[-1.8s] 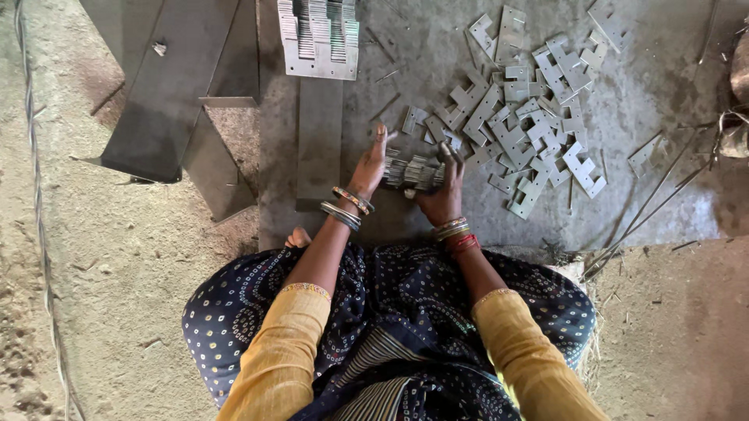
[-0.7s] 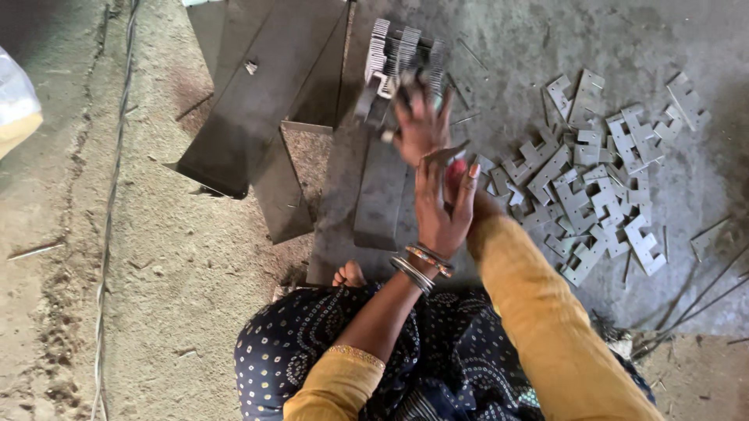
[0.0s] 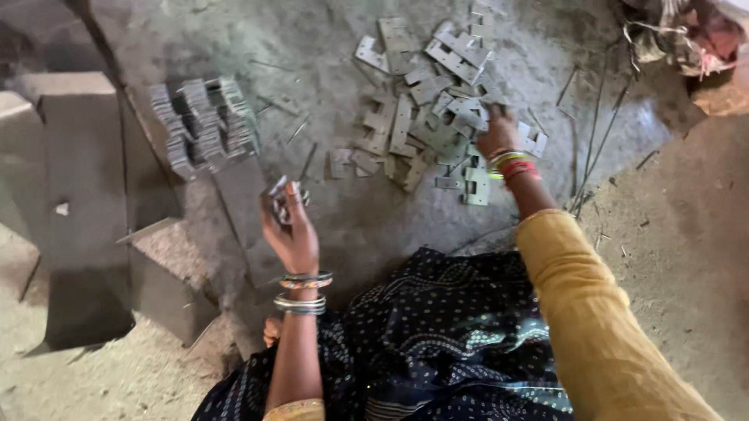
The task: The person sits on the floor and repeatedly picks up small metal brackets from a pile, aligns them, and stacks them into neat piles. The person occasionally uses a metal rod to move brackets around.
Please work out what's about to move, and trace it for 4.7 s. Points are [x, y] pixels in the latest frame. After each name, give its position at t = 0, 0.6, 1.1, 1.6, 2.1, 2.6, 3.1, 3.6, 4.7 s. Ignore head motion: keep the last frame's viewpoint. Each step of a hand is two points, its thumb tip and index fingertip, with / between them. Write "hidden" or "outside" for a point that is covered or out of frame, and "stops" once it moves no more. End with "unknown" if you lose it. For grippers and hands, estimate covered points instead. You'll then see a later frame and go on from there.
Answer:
notched metal bracket: [529, 138] [550, 116] [570, 103] [519, 70] [458, 142] [408, 217] hidden hidden hidden
left hand: [289, 188]/[288, 183] [311, 205]/[308, 204] [331, 227]/[314, 216] [342, 236]/[324, 216] [354, 227]/[331, 210] [343, 209]/[334, 193] [320, 201]/[321, 196] [313, 203]/[323, 202] [316, 196]/[332, 184]
right hand: [484, 131]/[486, 99] [547, 137]/[552, 132] [566, 134]/[569, 129] [524, 99]/[518, 88] [470, 155]/[457, 145] [424, 201]/[413, 174] [413, 172]/[419, 165] [378, 186]/[390, 171] [410, 216]/[409, 208]

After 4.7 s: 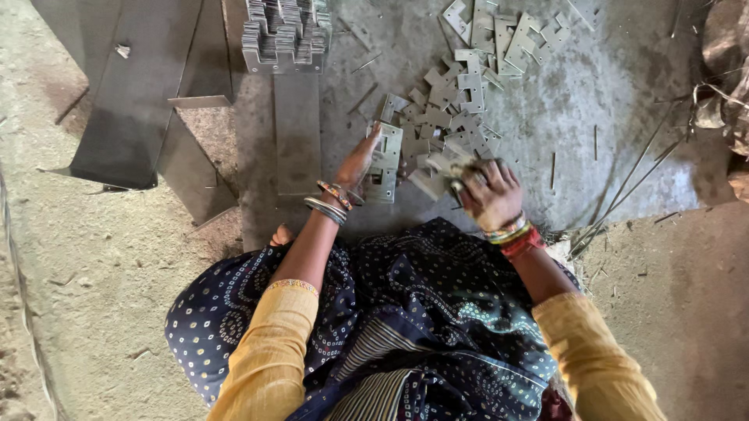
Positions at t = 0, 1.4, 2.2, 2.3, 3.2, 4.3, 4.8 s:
left hand: [378, 129]/[390, 128] [369, 134]/[373, 132] [353, 125]/[384, 140] [358, 122]/[387, 137] [353, 122]/[372, 125] [357, 125]/[373, 128] [364, 131]/[370, 136]
right hand: [456, 178]/[460, 169] [471, 151]/[489, 135] [467, 172]/[476, 165] [485, 163]/[492, 157] [426, 156]/[438, 146] [478, 167]/[461, 149] [477, 147]/[469, 129]

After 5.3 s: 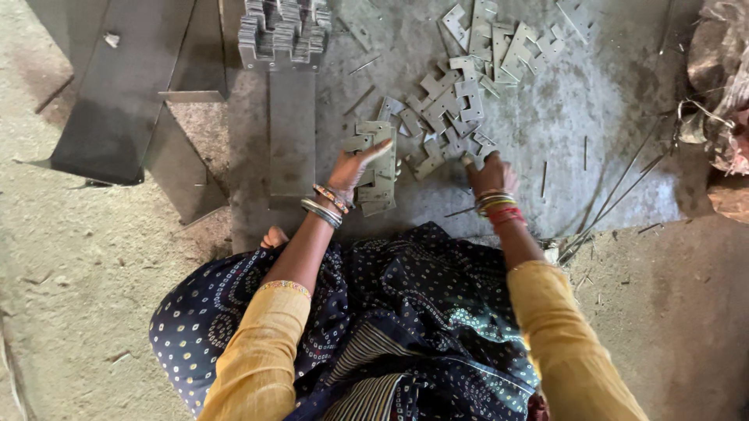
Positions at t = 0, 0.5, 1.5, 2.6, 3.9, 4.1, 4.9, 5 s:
left hand: [384, 147]/[384, 140] [387, 143]/[383, 139] [388, 141]/[384, 137] [360, 142]/[374, 134] [371, 136]/[374, 129] [370, 132]/[376, 131] [352, 124]/[358, 119] [350, 124]/[357, 118]
right hand: [466, 162]/[489, 164] [491, 171]/[513, 169] [514, 177]/[514, 170] [443, 123]/[444, 87] [473, 158]/[498, 147] [474, 160]/[491, 157] [448, 146]/[474, 139] [456, 145]/[474, 140]

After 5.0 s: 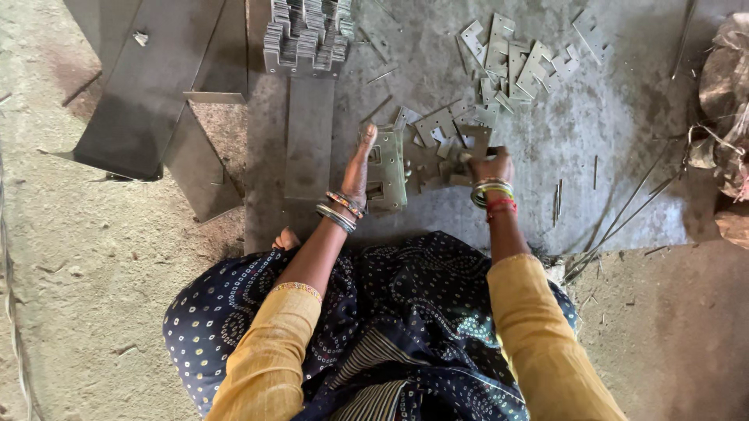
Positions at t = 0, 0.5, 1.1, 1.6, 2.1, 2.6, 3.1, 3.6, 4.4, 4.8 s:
left hand: [368, 132]/[374, 126] [380, 145]/[390, 143] [384, 141]/[387, 139] [390, 149]/[394, 144] [383, 143]/[388, 141] [380, 141]/[384, 139] [382, 145]/[386, 139] [363, 134]/[382, 136] [371, 135]/[383, 135] [394, 157]/[400, 153]
right hand: [469, 157]/[488, 152] [456, 170]/[445, 155] [461, 162]/[462, 154] [476, 157]/[482, 144] [457, 140]/[458, 118] [471, 139]/[461, 127] [428, 147]/[438, 112] [474, 151]/[479, 138] [511, 164]/[509, 163] [413, 196]/[410, 170]

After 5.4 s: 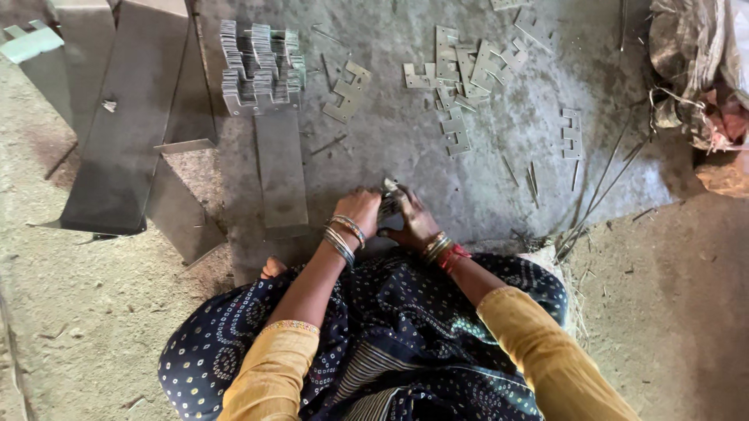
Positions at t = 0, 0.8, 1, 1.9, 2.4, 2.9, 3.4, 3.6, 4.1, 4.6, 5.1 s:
bundle of notched metal brackets: [389, 203] [367, 189] [367, 182] [368, 190] [355, 182] [353, 189] [351, 184] [347, 182] [344, 180] [338, 174] [314, 163]
notched metal bracket: hidden hidden hidden hidden hidden hidden [245, 187] outside hidden hidden hidden
left hand: [371, 217]/[373, 202] [317, 155]/[345, 147] [317, 149]/[334, 144] [331, 145]/[338, 146] [344, 182]/[320, 169] [344, 201]/[321, 191] [223, 205]/[229, 202] outside outside/[10, 198] [152, 143]/[166, 151] [179, 140]/[193, 145]
right hand: [383, 233]/[388, 182] [366, 211]/[391, 153] [369, 210]/[389, 152] [367, 210]/[386, 164] [365, 205]/[367, 163] [363, 216]/[366, 168] [363, 214]/[367, 165] [359, 210]/[361, 160] [355, 202]/[358, 164] [327, 182]/[341, 170] [314, 166]/[322, 158]

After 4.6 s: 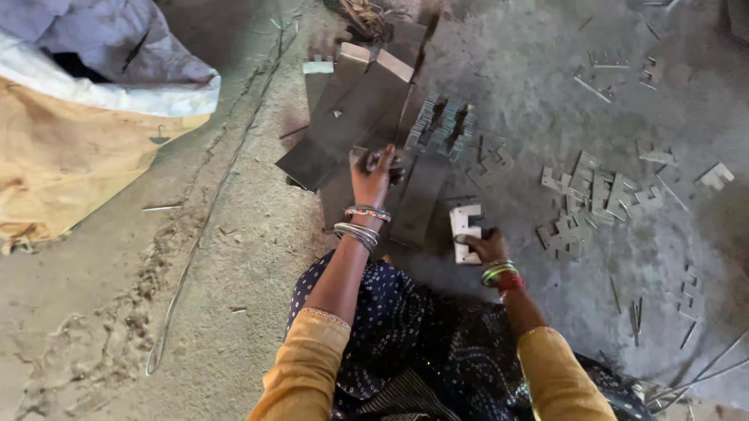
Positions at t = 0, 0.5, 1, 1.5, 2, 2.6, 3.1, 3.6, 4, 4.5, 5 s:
bundle of notched metal brackets: [467, 234] [451, 220] [446, 204] [443, 195] [441, 145] hidden hidden hidden hidden hidden hidden
left hand: [391, 147]/[390, 156] [409, 148]/[409, 156] [423, 148]/[423, 157] [428, 145]/[427, 153] [433, 140]/[433, 146] [433, 151]/[429, 156] [423, 195]/[405, 182] [416, 212]/[396, 190] [415, 214]/[400, 199] [418, 209]/[406, 199] [420, 209]/[408, 199]
right hand: [457, 233]/[469, 234] [451, 221]/[458, 221] [424, 219]/[464, 213] [434, 204]/[453, 191] [438, 166]/[456, 134] [503, 273]/[522, 258] [552, 284]/[568, 280] [545, 284]/[557, 279] stops

